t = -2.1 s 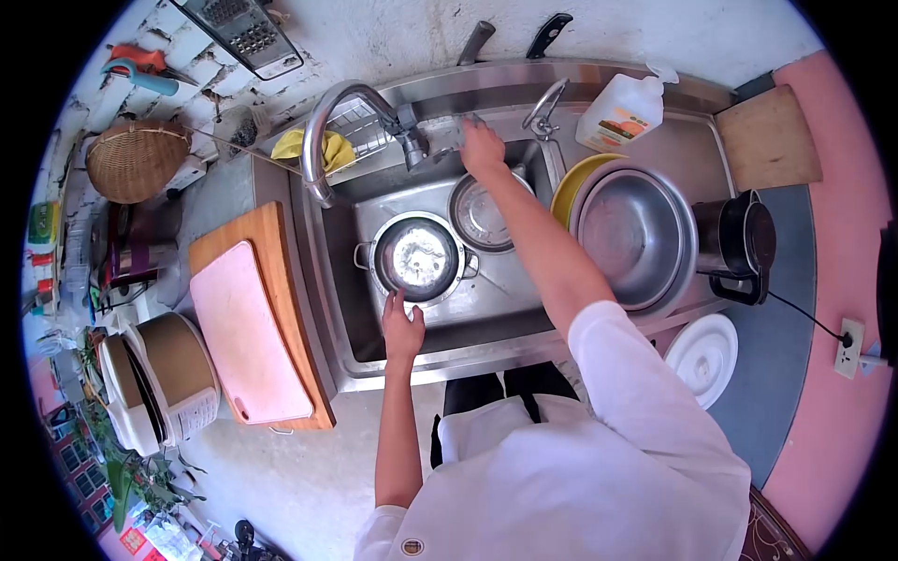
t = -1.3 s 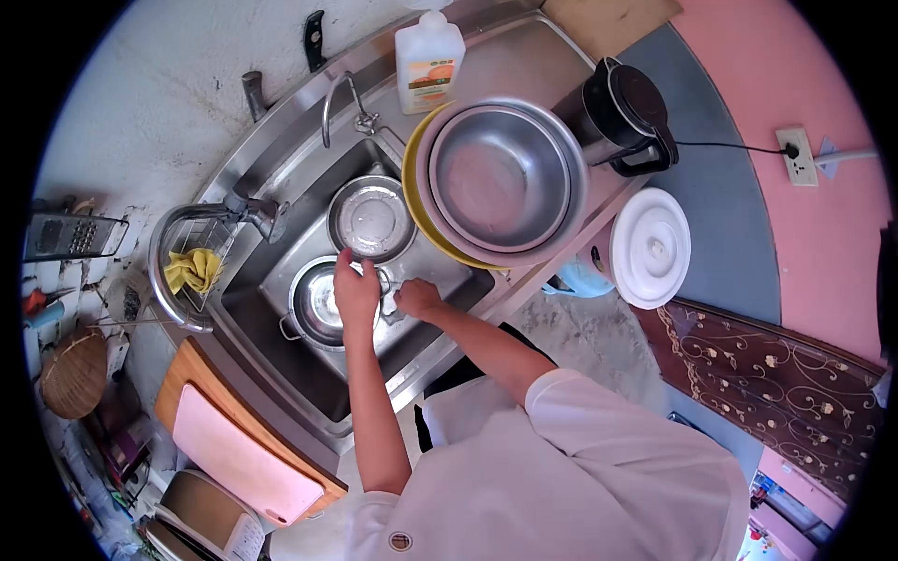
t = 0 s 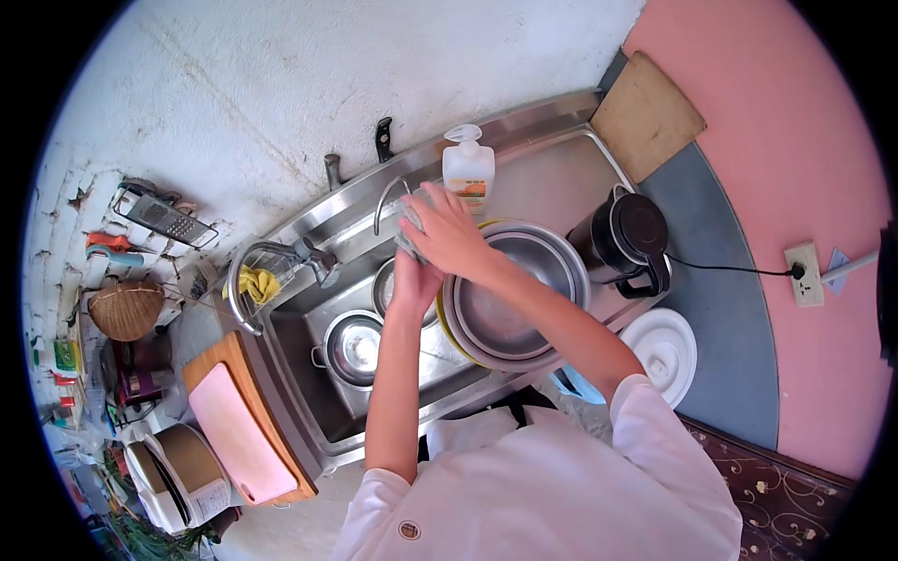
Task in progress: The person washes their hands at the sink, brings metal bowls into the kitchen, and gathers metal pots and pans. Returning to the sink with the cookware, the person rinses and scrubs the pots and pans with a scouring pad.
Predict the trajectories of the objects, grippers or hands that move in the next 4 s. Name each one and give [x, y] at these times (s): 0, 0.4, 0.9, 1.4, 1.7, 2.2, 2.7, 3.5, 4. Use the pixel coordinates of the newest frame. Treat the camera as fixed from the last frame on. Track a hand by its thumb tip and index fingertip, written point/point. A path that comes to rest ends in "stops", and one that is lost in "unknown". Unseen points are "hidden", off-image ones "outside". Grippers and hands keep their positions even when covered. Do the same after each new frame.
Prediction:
gray scouring cloth: [410, 227] [418, 165] [447, 145] [444, 147] [444, 146] [428, 153] [421, 155] [407, 156] [364, 269]
left hand: [406, 227]/[429, 216] [401, 165]/[411, 160] [450, 143]/[440, 133] [445, 142]/[440, 135] [442, 141]/[436, 133] [431, 145]/[425, 138] [429, 142]/[425, 143] [406, 146]/[411, 144] [372, 289]/[367, 271]
right hand: [407, 223]/[410, 202] [467, 150]/[459, 121] [479, 155]/[463, 124] [478, 157]/[463, 122] [480, 156]/[462, 123] [473, 167]/[455, 129] [467, 169]/[459, 126] [460, 153]/[454, 122] outside

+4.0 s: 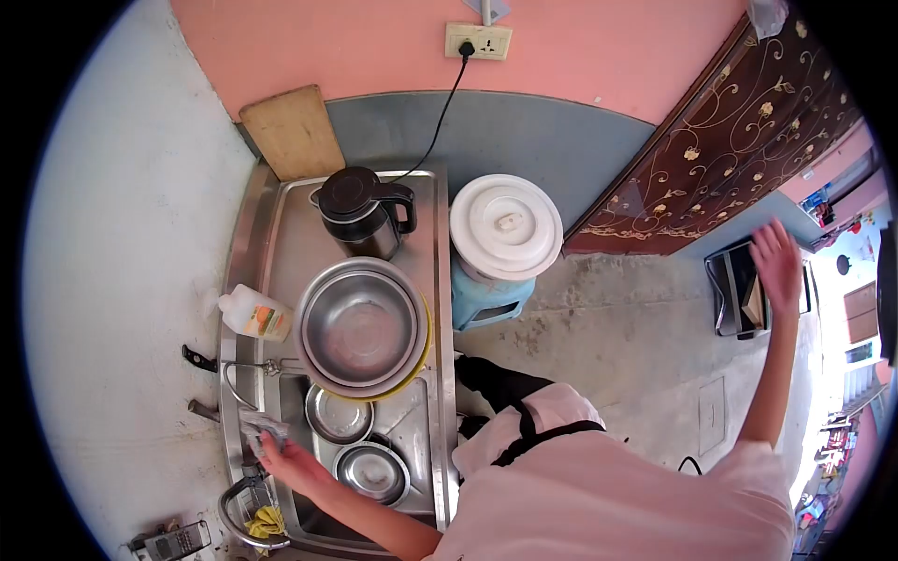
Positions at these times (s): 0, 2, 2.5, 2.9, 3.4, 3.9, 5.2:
gray scouring cloth: [262, 431] hidden hidden hidden outside outside outside

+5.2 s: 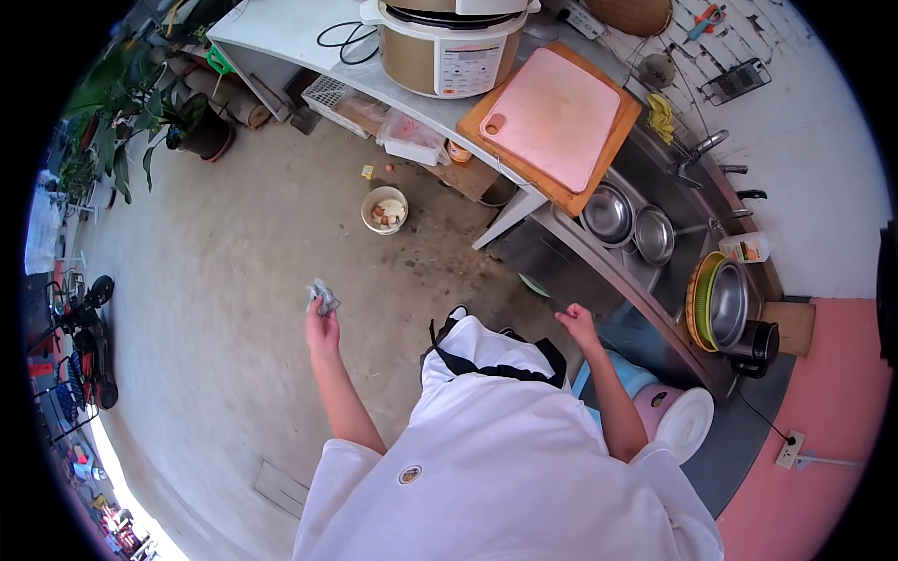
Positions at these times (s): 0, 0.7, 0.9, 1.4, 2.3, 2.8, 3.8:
gray scouring cloth: [324, 296] [349, 275] [337, 285] [335, 282] [336, 357] [516, 285] [643, 190]
left hand: [318, 298]/[318, 293] [343, 276]/[343, 269] [331, 282]/[334, 274] [329, 281]/[332, 274] [330, 359]/[330, 351] [515, 289]/[512, 276] [645, 189]/[642, 184]
right hand: [556, 314]/[569, 318] [568, 357]/[574, 363] [565, 348]/[565, 349] [557, 320]/[557, 319] [576, 345]/[581, 349] [588, 345]/[587, 346] [640, 273]/[641, 276]

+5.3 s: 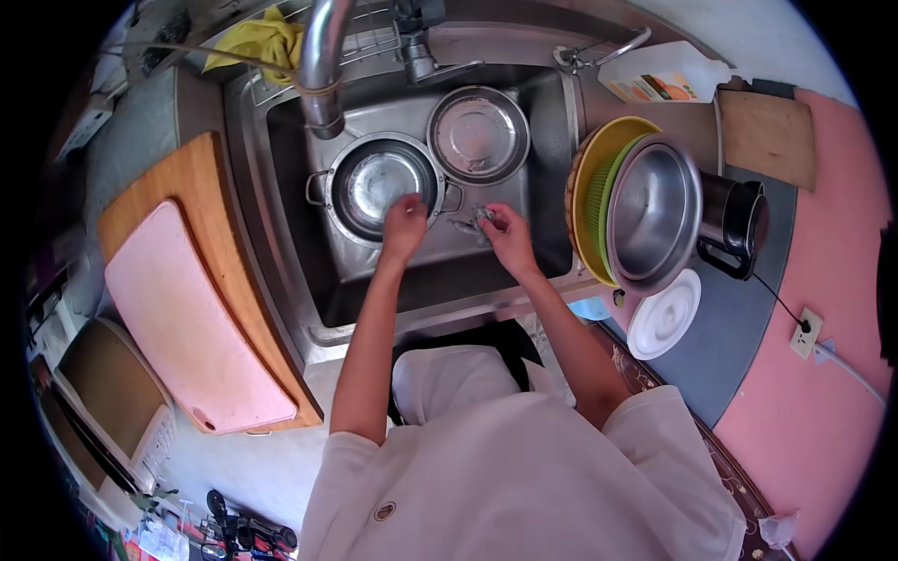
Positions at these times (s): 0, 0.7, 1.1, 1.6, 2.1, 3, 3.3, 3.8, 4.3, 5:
gray scouring cloth: [477, 224] [500, 236] [455, 208] [412, 267] [431, 251] [433, 261] [440, 295] [453, 311] [481, 308] [443, 323]
shallow round steel plate: [478, 135] [489, 141] [455, 186] [433, 241] [416, 253] [435, 255] [457, 263] [453, 272] [443, 268] [406, 247]
left hand: [424, 201]/[421, 194] [450, 147]/[438, 138] [422, 234]/[417, 220] [406, 311]/[396, 279] [395, 327]/[374, 287] [389, 335]/[381, 293] [407, 347]/[383, 293] [410, 354]/[384, 302] [410, 353]/[380, 301] [377, 345]/[354, 302]
right hand: [480, 225]/[482, 215] [505, 232]/[502, 223] [468, 196]/[463, 187] [441, 266]/[415, 251] [460, 266]/[426, 241] [473, 255]/[467, 228] [458, 301]/[448, 261] [464, 320]/[461, 305] [484, 308]/[471, 293] [447, 330]/[439, 321]

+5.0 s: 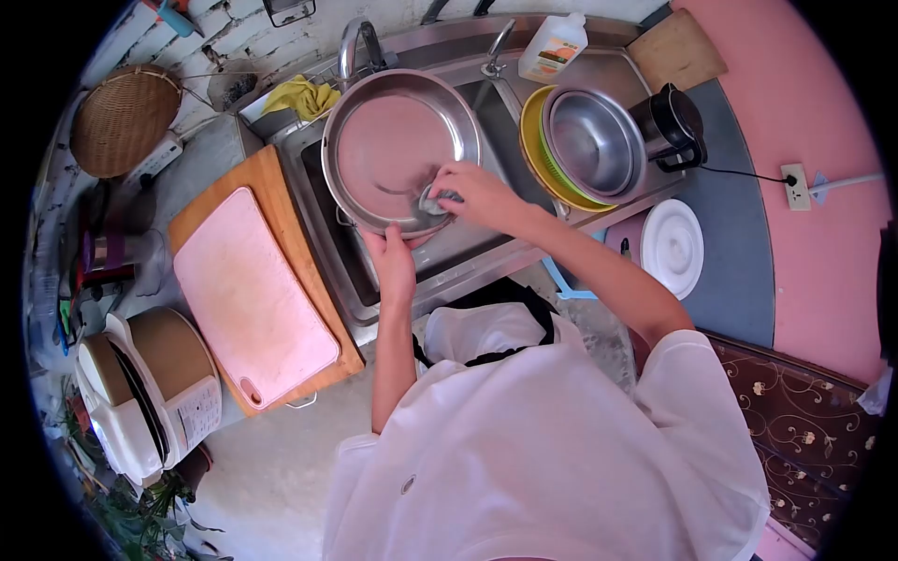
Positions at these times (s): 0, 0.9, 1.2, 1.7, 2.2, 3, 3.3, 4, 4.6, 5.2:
gray scouring cloth: [435, 201] [420, 203] [417, 171] [453, 230] [467, 215] [443, 231] [454, 169] [442, 271] [426, 267] [396, 302]
shallow round steel plate: [400, 151] [439, 154] [455, 160] [436, 184] [430, 198] [416, 184] [450, 208] [495, 257] [496, 257] [464, 276]
left hand: [393, 222]/[375, 198] [441, 212]/[411, 191] [452, 218]/[424, 198] [452, 238]/[427, 223] [451, 253]/[422, 240] [403, 240]/[388, 219] [434, 258]/[424, 243] [507, 301]/[463, 286] [489, 322]/[470, 295] [444, 344]/[425, 311]
right hand: [440, 207]/[432, 199] [428, 200]/[417, 186] [433, 178]/[421, 169] [463, 213]/[447, 212] [475, 206]/[457, 205] [451, 231]/[442, 227] [460, 180]/[453, 169] [453, 259]/[441, 262] [443, 265]/[431, 253] [410, 292]/[411, 283]

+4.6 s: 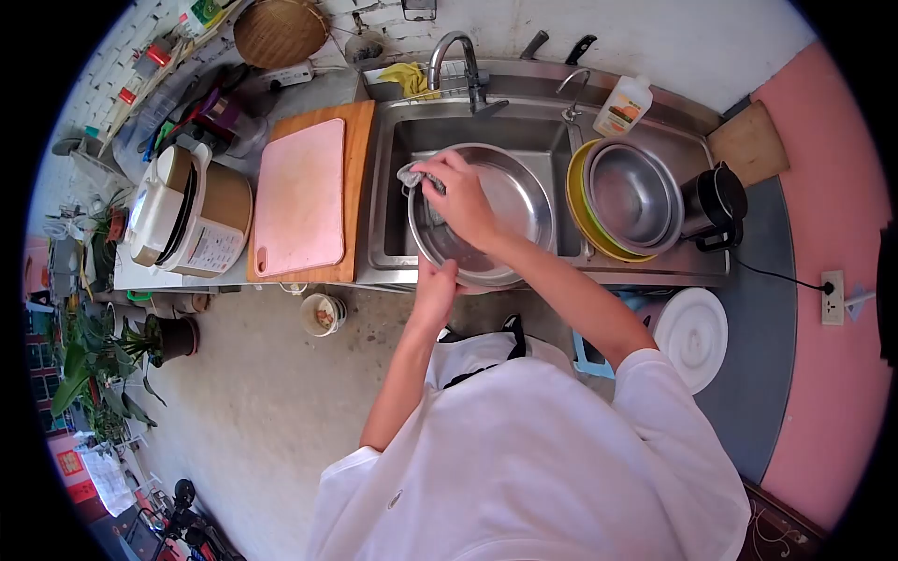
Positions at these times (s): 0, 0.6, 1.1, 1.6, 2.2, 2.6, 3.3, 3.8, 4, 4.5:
gray scouring cloth: [414, 177] [385, 193] [446, 168] [471, 157] [498, 154] [501, 151] [464, 128] [471, 131] [413, 161] [541, 137]
shallow round steel plate: [481, 215] [449, 217] [427, 209] [443, 185] [474, 164] [478, 164] [492, 168] [448, 147] [448, 157] [464, 175]
left hand: [454, 265]/[451, 239] [411, 263]/[411, 236] [392, 248]/[393, 221] [410, 223]/[403, 195] [452, 208]/[446, 184] [462, 209]/[457, 187] [467, 213]/[458, 189] [431, 202]/[425, 175] [424, 205]/[422, 180] [417, 212]/[417, 192]
right hand: [427, 182]/[420, 168] [397, 191]/[399, 182] [456, 170]/[451, 164] [482, 164]/[474, 158] [501, 160]/[495, 152] [504, 158]/[497, 151] [468, 137]/[462, 126] [478, 149]/[468, 141] [435, 165]/[422, 158] [544, 128]/[547, 115]

